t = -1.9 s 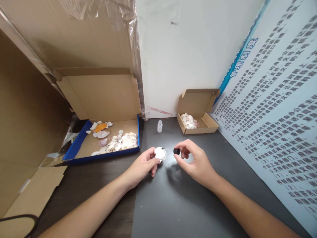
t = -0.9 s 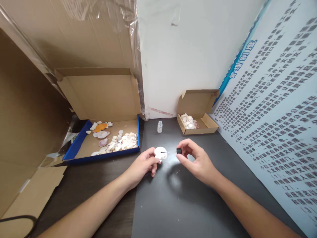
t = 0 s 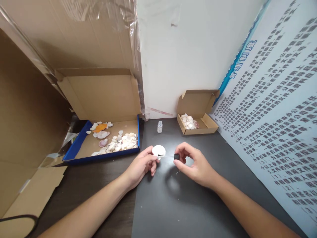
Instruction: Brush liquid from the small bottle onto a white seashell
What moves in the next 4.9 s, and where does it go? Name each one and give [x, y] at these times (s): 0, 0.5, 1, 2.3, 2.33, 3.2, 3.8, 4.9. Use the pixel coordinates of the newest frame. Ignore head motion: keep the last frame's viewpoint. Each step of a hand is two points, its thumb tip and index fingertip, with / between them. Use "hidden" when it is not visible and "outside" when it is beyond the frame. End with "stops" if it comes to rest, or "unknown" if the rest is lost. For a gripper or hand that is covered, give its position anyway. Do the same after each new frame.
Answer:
black bottle cap with brush: [176, 156] [180, 151] [177, 153] [179, 147] [179, 148] [178, 149] stops
right hand: [175, 159]/[177, 155] [178, 157]/[180, 154] [178, 157]/[179, 154] [179, 152]/[179, 148] [178, 153]/[178, 149] stops

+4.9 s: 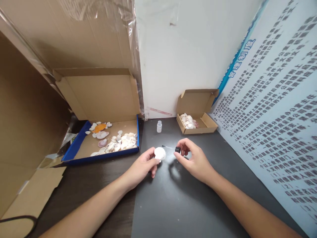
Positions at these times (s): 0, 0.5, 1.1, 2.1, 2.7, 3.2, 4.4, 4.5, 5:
black bottle cap with brush: [177, 149] [174, 155] [174, 153] [177, 150] [177, 151] [176, 157] [178, 152] [176, 155] [178, 150]

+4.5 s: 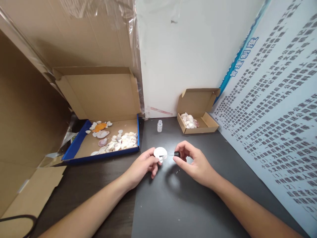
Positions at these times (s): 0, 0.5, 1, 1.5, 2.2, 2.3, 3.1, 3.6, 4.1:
black bottle cap with brush: [176, 154] [179, 149] [177, 153] [177, 157] [177, 154] [179, 150] [176, 153] [178, 155] [180, 148]

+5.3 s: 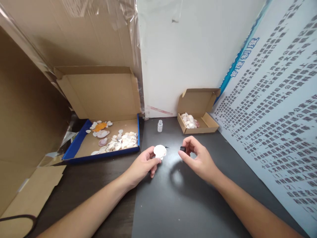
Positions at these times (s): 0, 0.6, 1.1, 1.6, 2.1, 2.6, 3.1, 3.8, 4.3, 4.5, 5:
black bottle cap with brush: [182, 149] [181, 153] [180, 151] [177, 155] [178, 154] [181, 147] [177, 153] [179, 149] [178, 151] [178, 153] [181, 149]

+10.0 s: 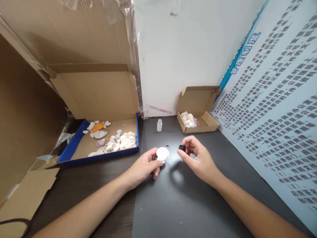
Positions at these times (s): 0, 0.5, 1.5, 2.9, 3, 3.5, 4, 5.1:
black bottle cap with brush: [181, 148] [180, 152] [182, 148] [180, 151] [181, 151] [181, 153] [178, 156] [182, 155]
right hand: [179, 151]/[183, 148] [179, 154]/[182, 152] [178, 152]/[182, 148] [177, 154]/[182, 152] [178, 155]/[182, 152] [178, 157]/[182, 154] stops

